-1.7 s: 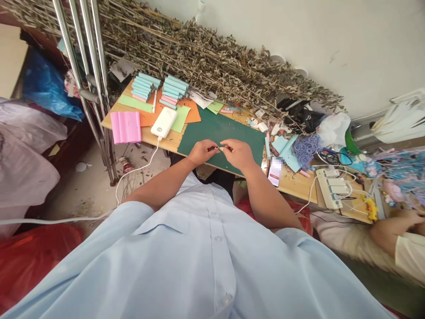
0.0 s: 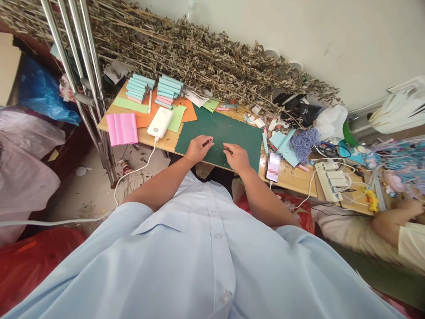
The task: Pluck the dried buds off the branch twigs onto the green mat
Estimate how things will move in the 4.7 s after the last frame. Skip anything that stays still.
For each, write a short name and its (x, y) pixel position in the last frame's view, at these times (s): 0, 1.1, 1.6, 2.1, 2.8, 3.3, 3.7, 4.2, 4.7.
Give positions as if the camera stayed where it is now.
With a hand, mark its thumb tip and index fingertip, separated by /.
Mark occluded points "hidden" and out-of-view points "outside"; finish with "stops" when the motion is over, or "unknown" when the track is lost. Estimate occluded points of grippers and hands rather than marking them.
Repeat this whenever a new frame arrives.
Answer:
right hand: (225, 150)/(222, 143) (211, 140)/(208, 136) (231, 137)/(229, 130) (225, 136)/(224, 128) (215, 139)/(211, 132) (218, 141)/(212, 138) (212, 145)/(211, 142) (210, 143)/(210, 143) (210, 141)/(207, 141)

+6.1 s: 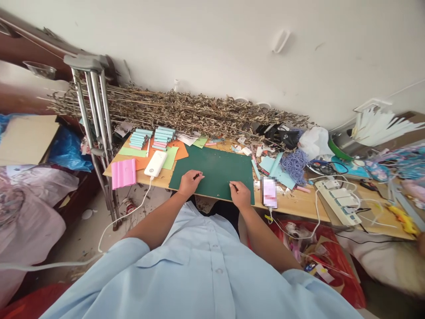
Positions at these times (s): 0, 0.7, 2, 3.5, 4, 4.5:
small pink paper tube: (197, 175) (190, 163) (190, 163) (187, 166) stops
long dried branch: hidden hidden hidden hidden (208, 120) (214, 133)
left hand: (202, 176)/(202, 176) (195, 165)/(194, 166) (194, 164)/(194, 166) (184, 117)/(181, 113) (178, 116)/(183, 116) (192, 129)/(196, 129)

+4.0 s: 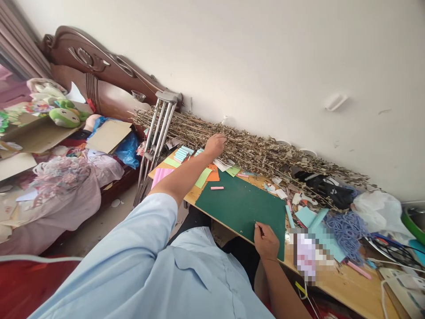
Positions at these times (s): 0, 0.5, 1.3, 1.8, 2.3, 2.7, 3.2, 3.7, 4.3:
long dried branch: (249, 152) (252, 165) (290, 210) (293, 214) (298, 232) (309, 226) (295, 181) (296, 170) (310, 191)
left hand: (222, 143)/(226, 144) (232, 156)/(235, 157) (296, 225)/(299, 228) (284, 230)/(290, 226) (199, 196)/(199, 194) (200, 228)/(198, 233) (193, 237)/(188, 244) (199, 235)/(193, 241) (201, 238)/(192, 244)

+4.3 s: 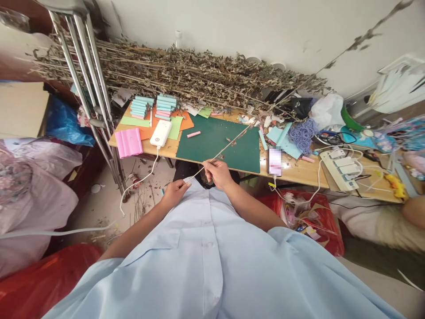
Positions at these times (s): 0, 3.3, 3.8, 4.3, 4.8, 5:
left hand: (190, 183)/(184, 191) (157, 205)/(158, 204) (195, 171)/(196, 168) (230, 147)/(232, 131) (228, 143)/(232, 135) (228, 142)/(231, 135)
right hand: (203, 162)/(205, 167) (244, 141)/(243, 139) (244, 141)/(243, 140) (241, 140)/(238, 137) (239, 136)/(238, 137) (238, 136)/(236, 139)

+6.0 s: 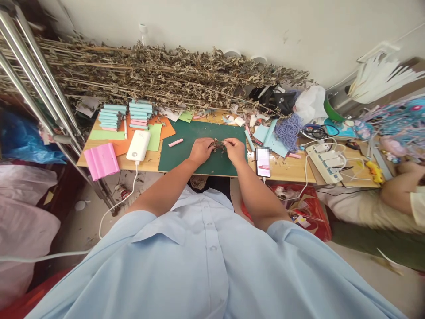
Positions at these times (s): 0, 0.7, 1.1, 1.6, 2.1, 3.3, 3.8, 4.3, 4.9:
left hand: (213, 147)/(216, 143) (213, 147)/(216, 144) (214, 148)/(215, 140) (216, 143)/(219, 143) (216, 142)/(217, 144) (213, 151)/(212, 153) (208, 140)/(208, 142) (204, 144)/(206, 143) (210, 149)/(212, 151)
right hand: (224, 142)/(223, 142) (221, 141)/(220, 143) (223, 141)/(221, 142) (219, 143)/(218, 145) (228, 141)/(227, 145) (226, 160)/(225, 164) (215, 174)/(211, 172) (216, 156)/(216, 151) (217, 152)/(217, 148)

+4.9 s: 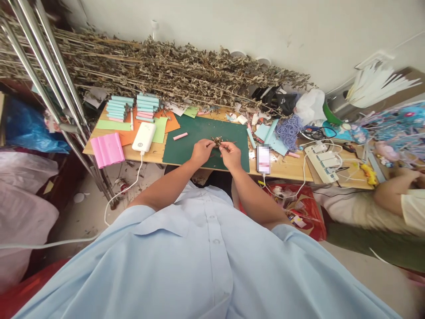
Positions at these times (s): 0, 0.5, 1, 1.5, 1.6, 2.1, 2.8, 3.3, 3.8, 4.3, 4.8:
left hand: (213, 144)/(215, 146) (202, 141)/(204, 139) (214, 148)/(216, 151) (216, 151)/(217, 156) (215, 149)/(216, 153) (211, 135)/(212, 130) (215, 146)/(217, 141) (223, 134)/(226, 129) (220, 135)/(224, 137) (215, 130)/(217, 131) (217, 140)/(220, 137)
right hand: (220, 147)/(220, 144) (214, 155)/(210, 146) (215, 147)/(216, 142) (220, 146)/(219, 148) (221, 147)/(220, 148) (211, 172)/(209, 172) (230, 137)/(231, 132) (227, 130)/(228, 122) (226, 132)/(229, 128) (231, 148)/(231, 147) (221, 159)/(219, 158)

